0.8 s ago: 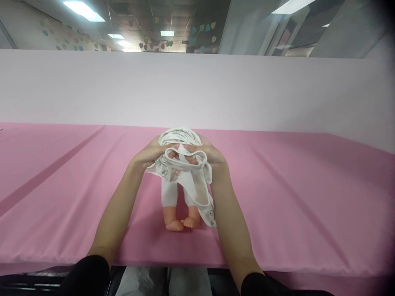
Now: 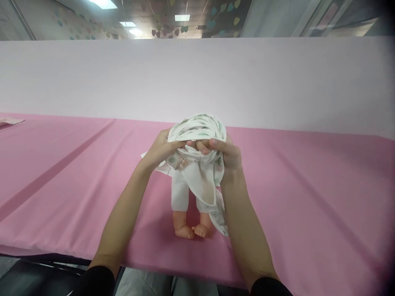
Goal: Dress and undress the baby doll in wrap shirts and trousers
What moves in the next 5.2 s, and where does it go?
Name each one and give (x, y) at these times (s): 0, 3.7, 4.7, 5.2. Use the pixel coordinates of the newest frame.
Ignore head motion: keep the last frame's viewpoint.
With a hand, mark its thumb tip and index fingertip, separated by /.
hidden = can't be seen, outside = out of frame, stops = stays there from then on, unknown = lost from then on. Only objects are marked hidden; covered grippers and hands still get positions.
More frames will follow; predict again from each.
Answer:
white patterned baby trousers: (197, 160) (182, 203) (189, 207) (197, 220)
left hand: (190, 141)/(189, 140) (176, 185)/(181, 179) (167, 191)/(176, 173) (188, 196)/(188, 187)
right hand: (206, 137)/(198, 139) (183, 189)/(182, 192) (196, 178)/(190, 179) (192, 206)/(190, 201)

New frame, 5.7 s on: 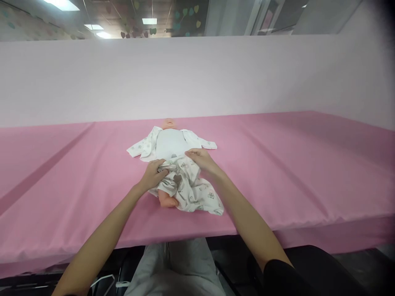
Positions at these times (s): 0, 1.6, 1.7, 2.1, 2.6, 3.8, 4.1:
white patterned baby trousers: (184, 183) (179, 183) (179, 183) (180, 181) (180, 180) (176, 180) (177, 180)
left hand: (167, 170)/(167, 172) (169, 152)/(171, 154) (171, 152)/(173, 155) (176, 167)/(173, 165) (176, 157)/(174, 163) (171, 153)/(175, 154) (179, 167)/(176, 159)
right hand: (184, 152)/(185, 158) (175, 177)/(180, 172) (177, 170)/(180, 165) (178, 157)/(178, 159) (182, 156)/(174, 157) (179, 162)/(177, 159) (179, 157)/(176, 156)

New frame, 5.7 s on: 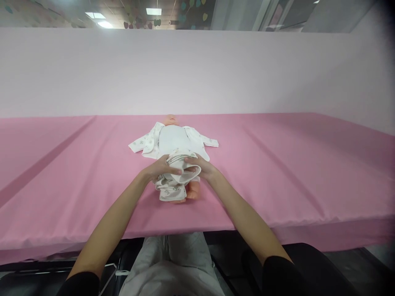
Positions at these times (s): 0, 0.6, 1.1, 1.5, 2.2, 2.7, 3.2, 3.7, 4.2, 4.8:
white patterned baby trousers: (176, 174) (177, 177) (177, 180) (181, 183) (178, 174) (177, 175) (176, 175) (178, 175) (180, 178) (183, 178)
left hand: (183, 173)/(182, 161) (183, 171)/(181, 170) (187, 179)/(179, 177) (187, 190)/(188, 184) (183, 169)/(180, 168) (182, 167)/(182, 162) (184, 166)/(188, 164) (183, 164)/(186, 160) (189, 167)/(190, 162) (186, 173)/(191, 161)
right hand: (184, 161)/(183, 162) (194, 203)/(198, 181) (211, 171)/(209, 161) (197, 151)/(192, 145) (187, 175)/(185, 163) (192, 173)/(189, 158) (185, 168)/(191, 157) (192, 169)/(188, 165) (192, 170)/(188, 165) (198, 178)/(194, 166)

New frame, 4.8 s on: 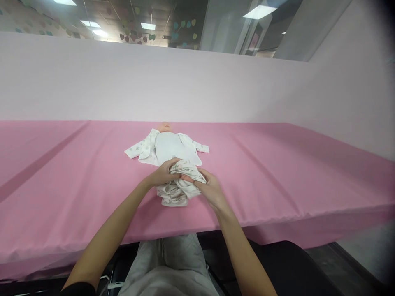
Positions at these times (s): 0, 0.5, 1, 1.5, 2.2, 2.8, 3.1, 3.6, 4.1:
white patterned baby trousers: (180, 182) (181, 182) (180, 180) (180, 182) (174, 175) (178, 176) (179, 171) (180, 171) (180, 168)
left hand: (182, 176)/(187, 165) (181, 179)/(185, 165) (180, 174)/(175, 170) (167, 160)/(162, 168) (157, 152)/(159, 155) (159, 160)/(158, 162) (164, 149)/(160, 148) (167, 147)/(166, 144) (172, 143)/(172, 135)
right hand: (193, 181)/(189, 170) (194, 179)/(193, 165) (195, 169)/(191, 158) (190, 167)/(200, 173) (172, 158)/(178, 154) (185, 157)/(190, 152) (186, 151)/(189, 146) (187, 147)/(192, 146) (180, 147)/(181, 147)

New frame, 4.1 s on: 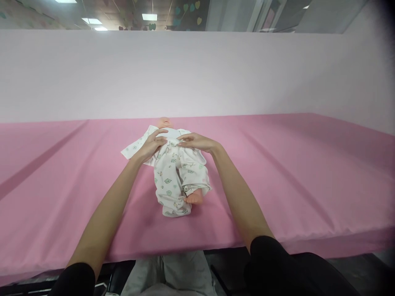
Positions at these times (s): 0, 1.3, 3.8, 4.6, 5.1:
white patterned baby trousers: (178, 171) (177, 175) (167, 161) (165, 160) (165, 158)
baby doll: (172, 149) (172, 149) (168, 148) (166, 144) (165, 143)
left hand: (168, 142)/(169, 133) (150, 163)/(156, 158) (154, 152)/(155, 148) (158, 149)/(156, 142) (151, 144)/(147, 147)
right hand: (178, 147)/(179, 147) (193, 157)/(190, 156) (182, 150)/(181, 147) (178, 148)/(182, 148) (180, 139)/(184, 141)

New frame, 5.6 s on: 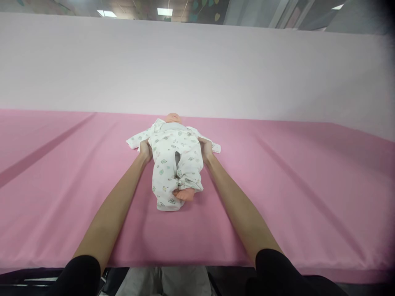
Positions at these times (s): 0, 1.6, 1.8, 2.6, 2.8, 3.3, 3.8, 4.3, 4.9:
right hand: (196, 139)/(196, 140) (205, 127)/(210, 123) (203, 127)/(209, 122) (195, 123)/(197, 123) (182, 122)/(182, 119) (178, 121)/(181, 126) (178, 127)/(181, 129) (180, 125)/(178, 125) (179, 123)/(176, 124)

